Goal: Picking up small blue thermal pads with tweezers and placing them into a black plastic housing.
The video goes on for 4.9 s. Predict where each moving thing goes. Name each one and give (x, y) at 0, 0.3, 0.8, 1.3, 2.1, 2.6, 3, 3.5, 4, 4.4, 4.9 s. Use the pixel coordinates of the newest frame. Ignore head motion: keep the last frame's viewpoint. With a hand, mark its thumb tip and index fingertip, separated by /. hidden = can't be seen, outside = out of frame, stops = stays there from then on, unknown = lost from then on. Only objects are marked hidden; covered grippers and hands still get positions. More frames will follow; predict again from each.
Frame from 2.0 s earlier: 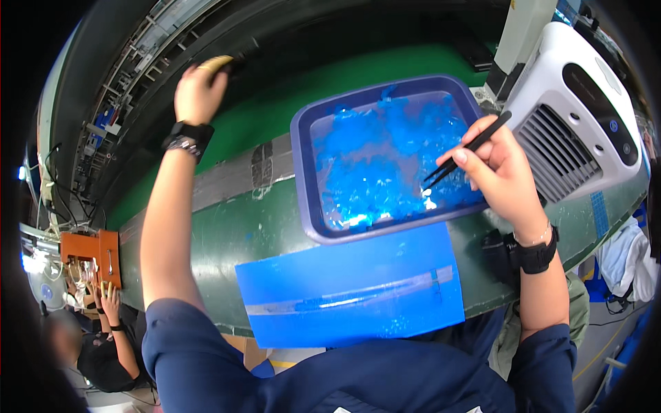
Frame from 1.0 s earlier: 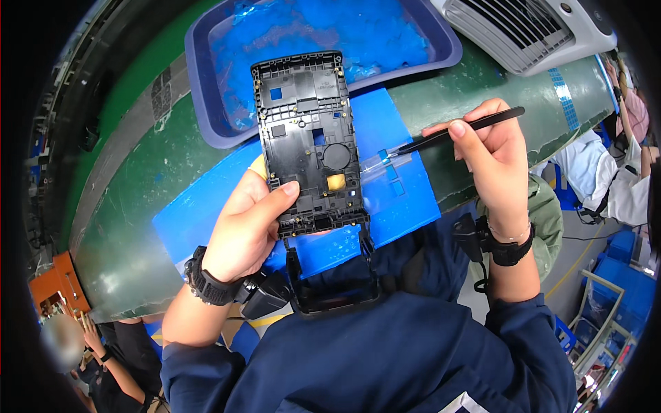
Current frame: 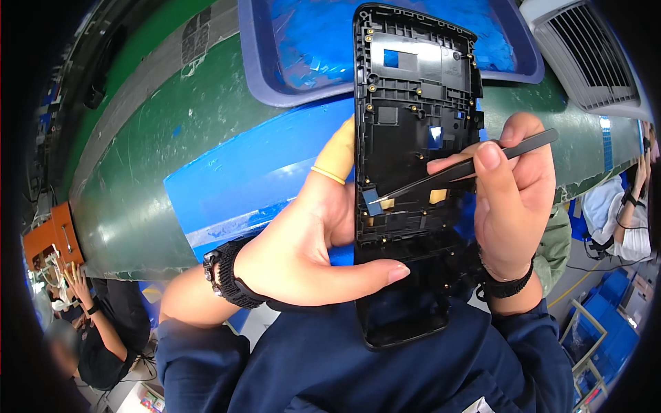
black tweezers: (470, 165) (465, 164) (457, 166) (520, 152) (434, 180) (466, 199) outside (493, 2) (525, 5) (527, 2) (564, 137)
black plastic housing: (415, 181) (413, 181) (412, 183) (404, 187) (365, 272) (367, 273) (376, 278) (65, 101) (100, 80) stops
black plastic housing: hidden hidden hidden hidden hidden hidden outside outside outside hidden (382, 151)
small blue thermal pad: (372, 201) (371, 197) (367, 199) (351, 191) (339, 247) hidden hidden hidden hidden hidden hidden
left hand: (392, 272)/(378, 101) (391, 273)/(371, 97) (390, 270)/(375, 105) (377, 202)/(374, 99) (315, 304)/(391, 196) (319, 315)/(389, 213) (318, 338)/(412, 203) (108, 60)/(102, 31) outside unknown
right hand: (491, 138)/(500, 130) (490, 136)/(498, 130) (468, 150)/(493, 130) (569, 134)/(562, 118) (436, 178)/(483, 126) (463, 196)/(497, 160) outside outside (518, 4)/outside outside (550, 138)/(572, 119)

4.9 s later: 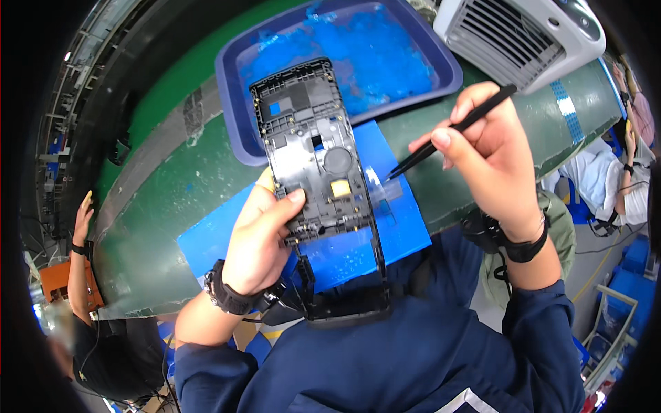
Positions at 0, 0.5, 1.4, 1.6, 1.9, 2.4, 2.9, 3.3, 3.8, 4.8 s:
black tweezers: (452, 131) (450, 194) (447, 188) (446, 191) (441, 190) (434, 169) (383, 170) (383, 170) (378, 171) (423, 190)
black plastic housing: (318, 184) (333, 188) (333, 192) (333, 193) (333, 194) (352, 204) (360, 197) (359, 197) (358, 196) (356, 267)
small blue thermal pad: hidden (387, 210) (385, 211) (385, 217) (385, 219) (371, 199) (320, 206) (321, 205) (317, 205) (331, 236)
left hand: (305, 191)/(314, 155) (316, 191)/(322, 162) (316, 191)/(322, 162) (315, 190)/(323, 163) (315, 192)/(326, 161) (339, 249)/(320, 153) (342, 260)/(315, 150) (341, 257)/(317, 151) (340, 255)/(321, 153) (341, 243)/(364, 206)
right hand: (439, 137)/(457, 113) (452, 189)/(470, 173) (454, 179)/(464, 170) (455, 181)/(464, 172) (442, 181)/(460, 168) (449, 152)/(464, 141) (394, 147)/(404, 136) (387, 153)/(408, 140) (385, 159)/(403, 141) (452, 170)/(452, 148)

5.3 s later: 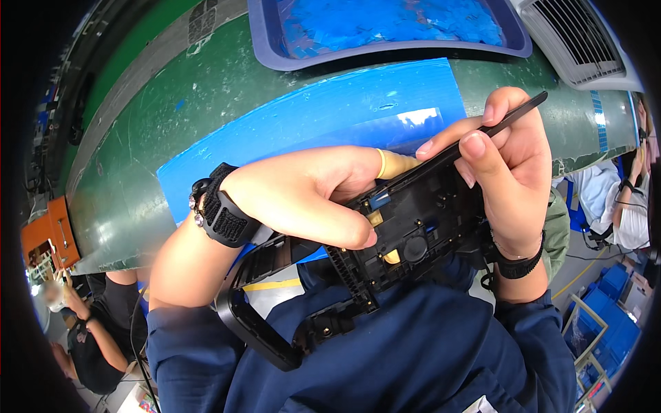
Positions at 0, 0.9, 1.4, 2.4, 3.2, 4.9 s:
black tweezers: (463, 145) (471, 157) (565, 16) outside outside (509, 154)
black plastic housing: (380, 237) (382, 239) (400, 266) (143, 19) hidden hidden
black plastic housing: hidden hidden outside outside hidden (374, 166)
left hand: (381, 241)/(433, 192) (380, 238)/(429, 205) (356, 280)/(446, 204) unknown
right hand: (477, 130)/(486, 108) (486, 134)/(494, 120) unknown

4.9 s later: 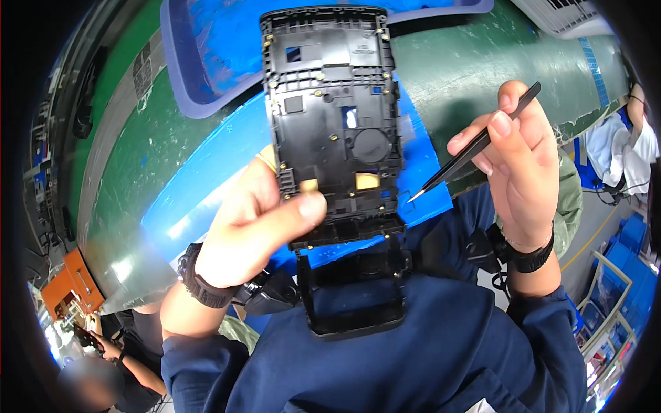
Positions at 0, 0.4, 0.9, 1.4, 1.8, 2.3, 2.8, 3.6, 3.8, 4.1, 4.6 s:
black tweezers: (477, 142) (414, 127) (401, 135) (405, 134) (400, 139) (394, 137) (398, 137) (393, 139) (398, 144) (487, 117) (405, 161)
black plastic housing: (339, 173) (364, 174) (365, 174) (368, 173) (368, 174) (366, 174) (368, 174) (365, 174) (362, 175) (358, 194) (340, 266)
small blue thermal pad: (408, 200) (319, 196) (307, 201) (315, 198) (310, 200) (309, 199) (320, 197) (313, 199) (303, 200) (303, 217) (304, 242)
left hand: (324, 195)/(329, 130) (348, 278)/(306, 104) (351, 278)/(295, 100) (351, 276)/(301, 100) (354, 277)/(304, 101) (340, 256)/(308, 100) (327, 249)/(306, 104) (326, 238)/(303, 101) (325, 218)/(310, 103) (284, 206)/(316, 110) (295, 313)/(369, 188)
right hand: (501, 115)/(500, 105) (436, 80)/(448, 74) (417, 90)/(431, 82) (427, 84)/(441, 81) (417, 96)/(430, 88) (411, 92)/(423, 90) (416, 92)/(426, 86) (409, 93)/(418, 88) (417, 95)/(429, 88) (559, 89)/(546, 69) (454, 107)/(446, 65)

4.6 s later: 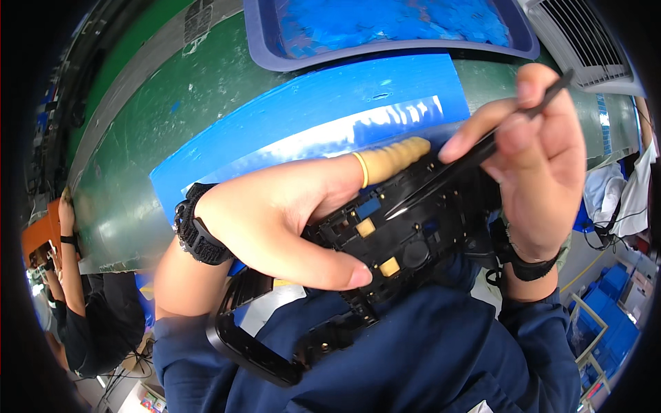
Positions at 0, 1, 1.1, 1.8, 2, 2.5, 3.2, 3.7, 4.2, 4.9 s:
black tweezers: (483, 147) (553, 4) outside (584, 103) (546, 143) (406, 162) (342, 218) (547, 234) (525, 247) (605, 157)
black plastic housing: (374, 248) (383, 237) (376, 253) (126, 14) outside (56, 92) stops
clear plastic backing sheet: (325, 139) (325, 139) (325, 139) (325, 139) (325, 139) (325, 139) (250, 199) (538, 246) (520, 231) hidden
left hand: (353, 278)/(426, 173) (337, 288)/(424, 169) (333, 290)/(428, 169) unknown
right hand: (531, 115)/(520, 89) outside unknown

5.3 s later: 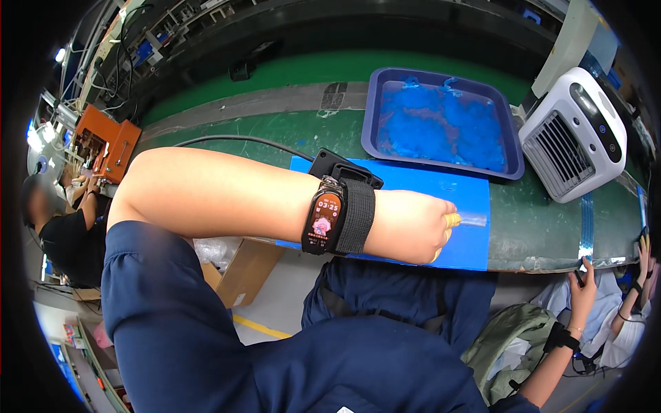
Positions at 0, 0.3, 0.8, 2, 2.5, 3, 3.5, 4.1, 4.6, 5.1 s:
black tweezers: (579, 277) (581, 290) (507, 348) (513, 336) (462, 356) (496, 336) (523, 315) (520, 282) (501, 297) hidden
sheet of blue thermal pads: (587, 229) (585, 236) (537, 250) (474, 316) (472, 308) (433, 314) (441, 297) (494, 209) (388, 236) (378, 217)
left hand: (420, 243)/(431, 232) (420, 256)/(429, 251) (511, 251)/(496, 277) (429, 285)/(429, 276) (482, 305)/(483, 297) (438, 314)/(460, 315) (427, 304)/(450, 288) (466, 156)/(485, 152) (304, 198)/(307, 177) (283, 206)/(288, 199)
right hand: (577, 276)/(586, 261) (583, 284)/(587, 273) (504, 323)/(511, 314) (491, 327)/(497, 322) (441, 336)/(449, 328) (484, 312)/(477, 292) (493, 318)/(502, 310) (485, 289)/(510, 231) (471, 298)/(478, 280) (484, 245)/(484, 237)

